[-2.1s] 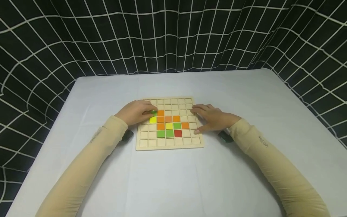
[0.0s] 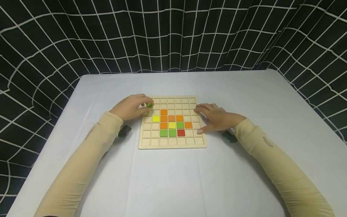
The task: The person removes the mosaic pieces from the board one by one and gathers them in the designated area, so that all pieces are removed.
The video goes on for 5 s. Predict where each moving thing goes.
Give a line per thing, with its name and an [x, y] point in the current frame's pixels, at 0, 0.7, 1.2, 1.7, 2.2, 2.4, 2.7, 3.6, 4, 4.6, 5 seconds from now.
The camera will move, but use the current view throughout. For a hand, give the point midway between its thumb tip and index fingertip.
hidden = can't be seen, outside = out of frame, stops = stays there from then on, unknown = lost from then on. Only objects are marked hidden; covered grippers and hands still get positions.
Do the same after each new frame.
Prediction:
green square tile: [149, 105] [122, 96] [107, 96] [101, 101] [101, 107] stops
left hand: [155, 109] [128, 98] [112, 97] [105, 103] [106, 108] [106, 108] [107, 107] [153, 106] [167, 114] stops

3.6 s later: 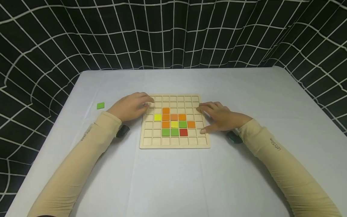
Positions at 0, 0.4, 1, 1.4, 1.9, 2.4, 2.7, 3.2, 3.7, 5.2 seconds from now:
orange square tile: [166, 111] [166, 111] [167, 110] [167, 110] [166, 112] [166, 111] [164, 110] [157, 106] [147, 101] [117, 103]
left hand: [155, 105] [169, 113] [169, 114] [168, 113] [169, 111] [169, 112] [168, 112] [162, 107] [152, 102] [122, 105]

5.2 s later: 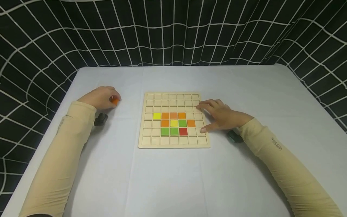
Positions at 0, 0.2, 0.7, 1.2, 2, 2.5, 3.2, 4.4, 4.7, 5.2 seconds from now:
yellow square tile: [157, 116] [157, 116] [157, 116] [157, 116] [157, 116] [157, 116] [157, 115] [155, 113] [152, 111] [144, 107]
left hand: [121, 103] [120, 104] [120, 104] [120, 104] [139, 101] [157, 112] [163, 118] [161, 117] [158, 113] [147, 108]

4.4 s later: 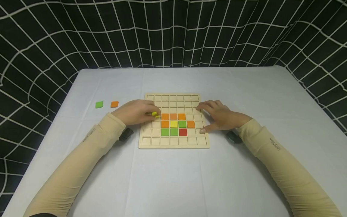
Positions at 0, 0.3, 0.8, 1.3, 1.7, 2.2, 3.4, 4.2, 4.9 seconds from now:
yellow square tile: [155, 114] [152, 112] [144, 107] [136, 104] [130, 103] [128, 104] stops
left hand: [161, 118] [157, 113] [147, 109] [140, 105] [134, 105] [131, 105] [132, 105] [156, 111] [168, 118]

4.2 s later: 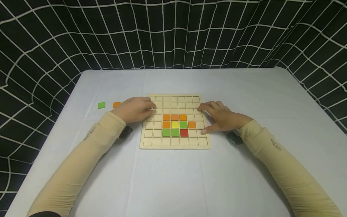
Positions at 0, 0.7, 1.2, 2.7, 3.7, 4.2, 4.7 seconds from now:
orange square tile: [166, 118] [166, 118] [166, 119] [157, 110] [139, 104] [140, 105] [141, 106]
left hand: [158, 111] [169, 119] [172, 120] [162, 112] [140, 106] [142, 108] [144, 108]

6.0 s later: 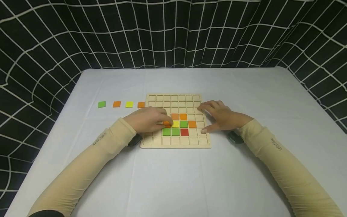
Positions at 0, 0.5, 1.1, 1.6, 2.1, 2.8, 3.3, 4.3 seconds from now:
orange square tile: [167, 124] [166, 123] [165, 123] [151, 114] [130, 108] [103, 111] [101, 112] hidden
left hand: [172, 127] [173, 128] [171, 128] [156, 115] [135, 109] [107, 113] [104, 113] [145, 107]

